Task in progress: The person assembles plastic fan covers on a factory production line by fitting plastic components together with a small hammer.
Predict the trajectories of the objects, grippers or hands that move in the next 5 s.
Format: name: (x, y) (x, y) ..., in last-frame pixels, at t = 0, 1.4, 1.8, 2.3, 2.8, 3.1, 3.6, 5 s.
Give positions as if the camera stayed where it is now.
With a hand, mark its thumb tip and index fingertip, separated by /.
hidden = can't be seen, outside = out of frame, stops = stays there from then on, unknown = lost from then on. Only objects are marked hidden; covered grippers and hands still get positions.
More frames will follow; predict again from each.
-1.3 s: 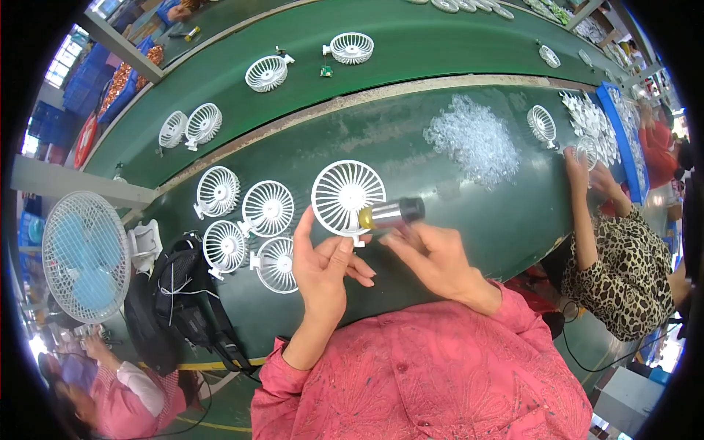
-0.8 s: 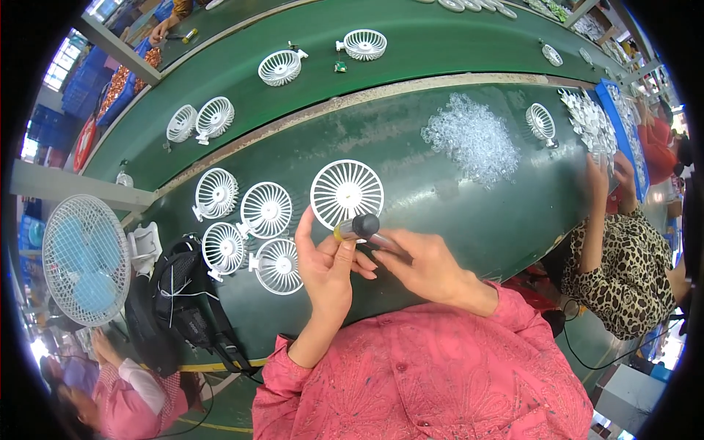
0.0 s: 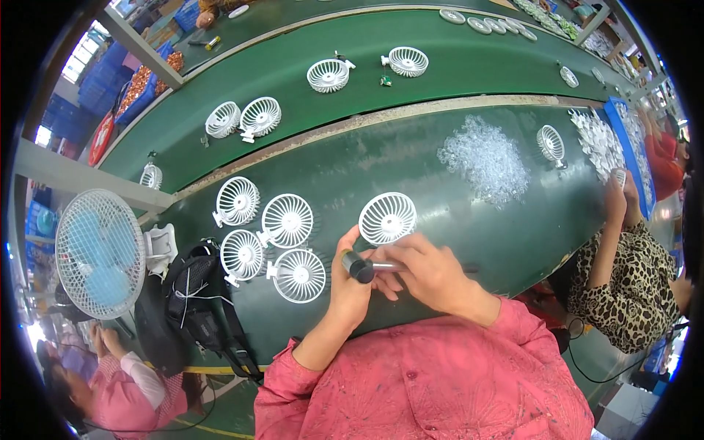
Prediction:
small hammer with yellow and black tips: (372, 266) (410, 212) (425, 220) (450, 158) (445, 179) (428, 197) (408, 212) (413, 214)
white round plastic fan cover: (387, 219) (367, 256) (371, 257) (377, 264) (374, 264) (380, 268) (378, 272) (245, 125)
left hand: (381, 251)/(365, 227) (376, 291)/(383, 271) (385, 292)/(390, 274) (369, 245)/(342, 215) (396, 280)/(368, 239) (393, 285)/(375, 240) (390, 289)/(373, 244) (256, 143)/(250, 140)
right hand: (400, 267)/(392, 251) (418, 231)/(423, 216) (436, 233)/(436, 233) (453, 173)/(458, 173) (443, 204)/(447, 201) (422, 225)/(415, 230) (402, 234)/(392, 247) (407, 234)/(406, 240)

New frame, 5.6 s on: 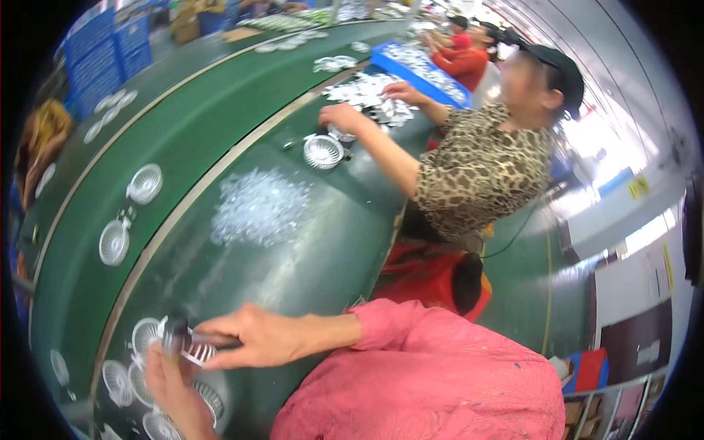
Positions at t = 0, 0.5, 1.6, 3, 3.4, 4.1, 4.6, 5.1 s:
small hammer with yellow and black tips: (196, 338) (218, 275) (228, 273) (211, 278) (224, 315) (236, 298) (235, 306) (227, 349)
white round plastic fan cover: (189, 345) (216, 317) (228, 320) (202, 315) (179, 322) (195, 314) (200, 310) (205, 299)
left hand: (160, 344)/(167, 337) (186, 366)/(187, 354) (235, 348)/(252, 338) (222, 334)/(232, 324) (197, 337)/(208, 324) (209, 333)/(216, 321) (215, 330)/(217, 319) (215, 325)/(240, 329)
right hand: (213, 357)/(199, 325) (234, 307)/(237, 302) (242, 294)/(235, 293) (224, 297)/(220, 288) (241, 345)/(231, 332) (258, 321)/(255, 309) (255, 318)/(259, 310) (254, 337)/(244, 331)

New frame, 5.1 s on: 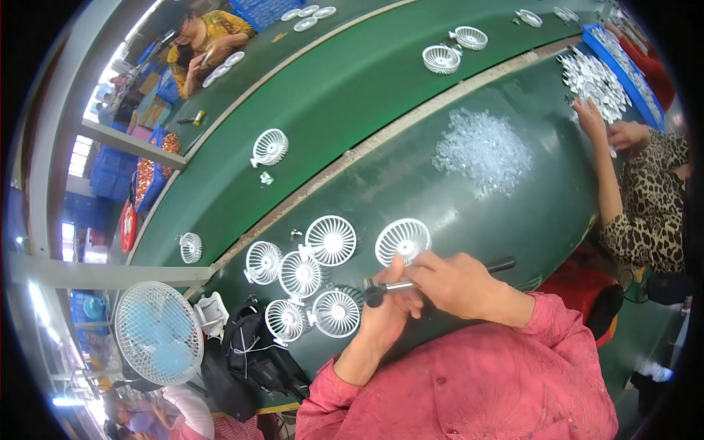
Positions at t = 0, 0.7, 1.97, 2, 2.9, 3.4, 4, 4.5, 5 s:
small hammer with yellow and black tips: (394, 287) (433, 218) (468, 187) (463, 192) (451, 201) (433, 226) (440, 224) (435, 229) (449, 214)
white round plastic fan cover: (403, 243) (404, 262) (401, 286) (400, 286) (404, 282) (413, 295) (409, 300) (399, 294) (254, 175)
left hand: (393, 260)/(414, 273) (419, 286)/(416, 269) (407, 294)/(404, 282) (406, 295)/(403, 283) (422, 291)/(394, 260) (431, 306)/(405, 271) (427, 308)/(399, 271) (413, 301)/(381, 266) (286, 182)/(276, 169)
right hand: (424, 287)/(419, 278) (444, 232)/(448, 219) (478, 205)/(486, 202) (473, 212)/(481, 209) (451, 229)/(445, 232) (433, 248)/(435, 265) (434, 255)/(428, 267) (424, 261)/(423, 257) (437, 244)/(435, 241)

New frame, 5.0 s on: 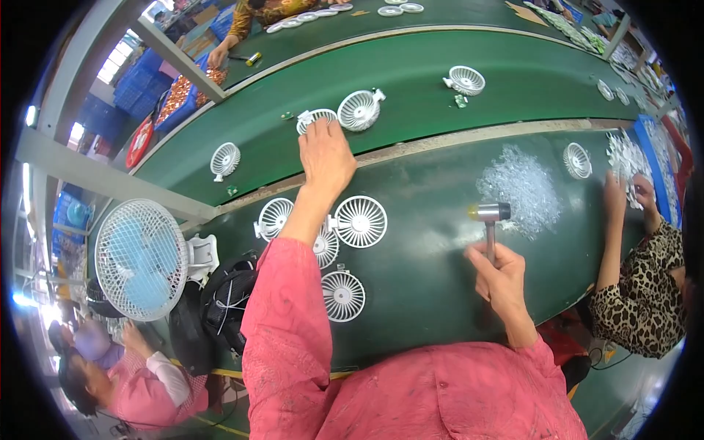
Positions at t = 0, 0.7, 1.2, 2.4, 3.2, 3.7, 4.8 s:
small hammer with yellow and black tips: (491, 230) (443, 235) (472, 229) (427, 219) (430, 258) (419, 276) (444, 235)
white round plastic fan cover: (318, 123) (479, 129) stops
white round plastic fan cover: (359, 110) (386, 238) (440, 272) (414, 269) (386, 248) (398, 253) (436, 276)
left hand: (340, 146)/(336, 129) (403, 241)/(386, 239) (386, 280)/(386, 265) (411, 285)/(425, 287) (387, 264)/(399, 260) (397, 274)/(397, 265) (421, 306)/(417, 295)
right hand: (472, 253)/(469, 250) (436, 265)/(434, 252) (463, 254)/(453, 256) (427, 243)/(425, 254) (421, 293)/(425, 273) (436, 290)/(438, 280) (434, 266)/(438, 267)

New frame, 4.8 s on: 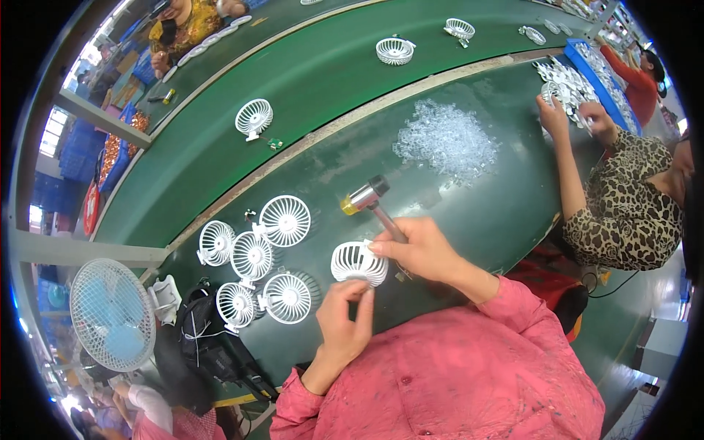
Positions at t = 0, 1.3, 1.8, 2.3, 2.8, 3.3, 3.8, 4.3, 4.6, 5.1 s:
small hammer with yellow and black tips: (378, 211) (406, 189) (405, 202) (405, 209) (402, 207) (415, 203) (403, 213) (396, 197) (380, 197) (359, 197)
white round plastic fan cover: (360, 264) (362, 266) (366, 272) (370, 277) (364, 272) (317, 65) stops
white round plastic fan cover: (285, 220) (285, 220) (285, 220) (285, 220) (285, 220) (289, 218) (366, 245) (382, 246) (373, 248) (361, 252)
left hand: (374, 291)/(367, 282) (381, 282)/(364, 259) (388, 284)/(361, 248) (391, 285)/(365, 248) (381, 272)/(346, 241) (307, 235)/(297, 224) (391, 264)/(387, 258) (360, 275)/(361, 254) (361, 273)/(387, 271) (367, 269)/(383, 265)
right hand: (375, 247)/(382, 246) (414, 204)/(422, 196) (405, 230)/(401, 235) (400, 235)/(390, 245) (395, 237)/(391, 234) (409, 227)/(408, 231) (394, 240)/(391, 236) (396, 218)/(391, 223) (381, 217)/(380, 225) (361, 220)/(366, 225)

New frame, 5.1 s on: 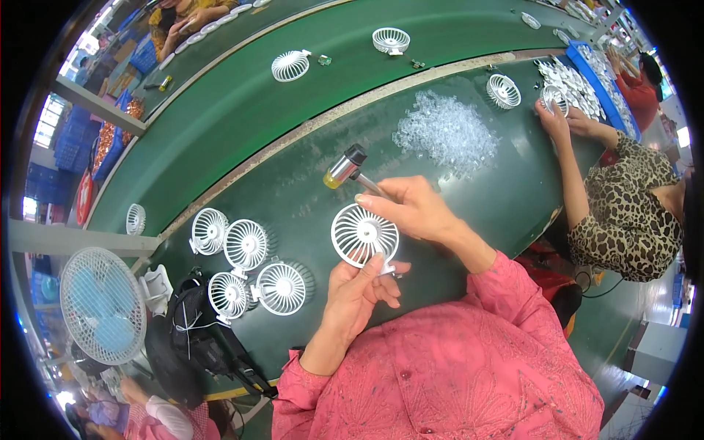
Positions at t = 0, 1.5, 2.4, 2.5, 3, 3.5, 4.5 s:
small hammer with yellow and black tips: (362, 179) (355, 273) (397, 202) (404, 195) (439, 174) (436, 172) (393, 208)
white round plastic fan cover: (365, 234) (361, 231) (360, 248) (360, 247) (356, 260) (350, 267) (373, 270)
left hand: (371, 253)/(386, 250) (353, 250)/(374, 259) (381, 269)/(383, 251) (381, 269)/(382, 252) (376, 281)/(375, 265) (359, 277)/(348, 262) (388, 286)/(361, 245)
right hand: (365, 202)/(368, 210) (390, 278)/(376, 266) (403, 217)/(408, 207) (416, 215)/(413, 200) (435, 193)/(443, 192) (444, 187)/(450, 183) (390, 230)/(383, 243)

